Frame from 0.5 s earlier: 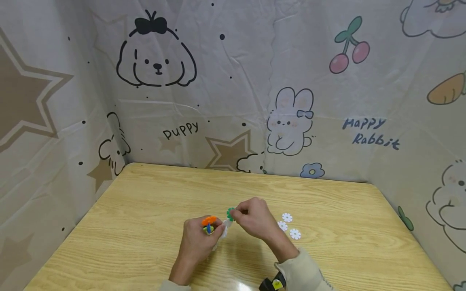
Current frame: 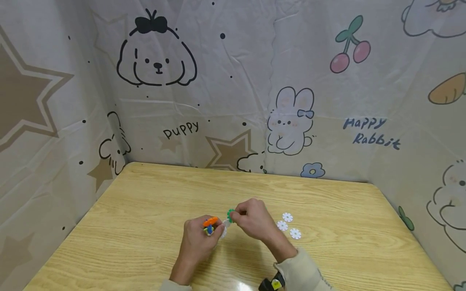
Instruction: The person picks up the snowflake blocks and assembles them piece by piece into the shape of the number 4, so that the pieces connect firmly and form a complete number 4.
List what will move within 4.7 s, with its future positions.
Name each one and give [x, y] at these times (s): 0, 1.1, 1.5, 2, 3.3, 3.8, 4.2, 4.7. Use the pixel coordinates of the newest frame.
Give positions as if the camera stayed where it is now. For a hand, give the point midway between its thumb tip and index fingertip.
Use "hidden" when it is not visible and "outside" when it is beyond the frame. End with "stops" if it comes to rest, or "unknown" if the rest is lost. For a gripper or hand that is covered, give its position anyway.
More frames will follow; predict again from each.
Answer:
right hand: [233, 218] [241, 210] [252, 206] [256, 207] [263, 213] [262, 216] stops

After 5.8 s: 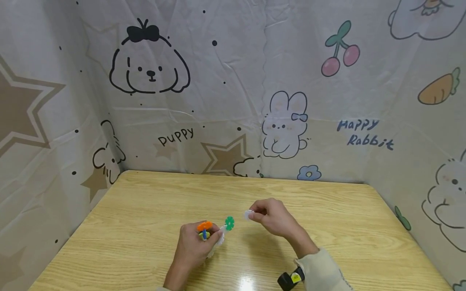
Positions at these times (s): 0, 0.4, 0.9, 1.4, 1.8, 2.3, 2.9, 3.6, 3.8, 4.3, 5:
white snowflake block: [248, 214] [243, 213] [239, 215] stops
right hand: [248, 214] [243, 213] [238, 214] [236, 216] [236, 214] [235, 215] [237, 215] [245, 210] [252, 209] [262, 212] [274, 218]

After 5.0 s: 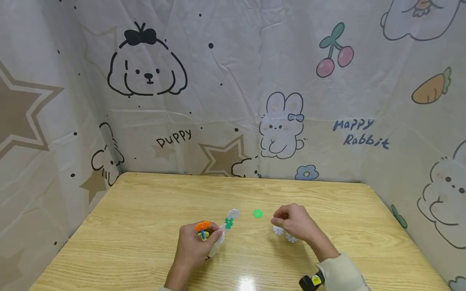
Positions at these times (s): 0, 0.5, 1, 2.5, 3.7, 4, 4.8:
white snowflake block: [278, 230] [278, 230] [278, 230] [278, 229] [270, 224] [263, 225] [243, 225]
right hand: [271, 218] [274, 221] [275, 224] [277, 227] [271, 224] [263, 223] [245, 224]

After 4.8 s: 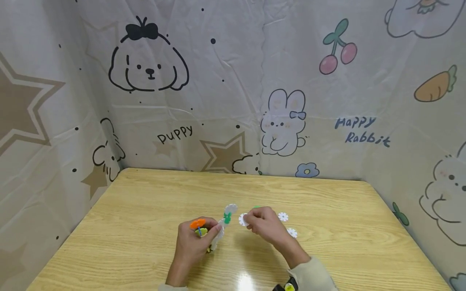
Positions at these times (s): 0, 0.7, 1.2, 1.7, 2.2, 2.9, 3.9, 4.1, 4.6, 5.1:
white snowflake block: [244, 220] [236, 222] [235, 223] [236, 224] [236, 223] [235, 223] [233, 224] stops
right hand: [246, 219] [237, 222] [236, 222] [235, 222] [235, 221] [241, 217] [261, 222] [265, 222] [274, 222] [283, 226]

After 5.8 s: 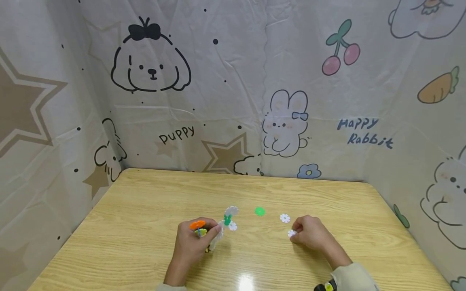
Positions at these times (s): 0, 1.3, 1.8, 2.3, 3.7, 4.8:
white snowflake block: [292, 234] [295, 235] [282, 233] [270, 228] [249, 227] [245, 228]
right hand: [290, 233] [294, 234] [281, 231] [268, 227] [247, 226] [243, 228]

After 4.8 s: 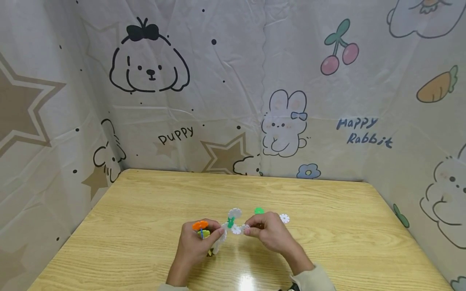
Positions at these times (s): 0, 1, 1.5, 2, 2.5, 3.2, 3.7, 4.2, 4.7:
multicolored snowflake block assembly: [211, 234] [211, 234] [210, 233] [211, 234] [214, 235] [217, 235] [218, 232] [223, 223] [225, 216]
dark green snowflake block: [231, 222] [231, 222] [230, 223] [231, 226] [234, 229] [238, 233] [240, 232] [247, 227] [251, 221]
white snowflake block: [235, 213] [235, 213] [234, 215] [237, 218] [241, 222] [245, 227] [247, 227] [256, 223] [261, 218]
white snowflake block: [245, 229] [244, 229] [242, 230] [242, 232] [241, 238] [240, 246] [239, 246] [243, 241] [245, 236]
left hand: [224, 226] [224, 228] [221, 228] [222, 230] [224, 233] [226, 235] [227, 230] [219, 221] [215, 222]
right hand: [243, 228] [242, 229] [245, 226] [240, 224] [232, 229] [230, 236] [232, 234] [238, 227] [243, 220]

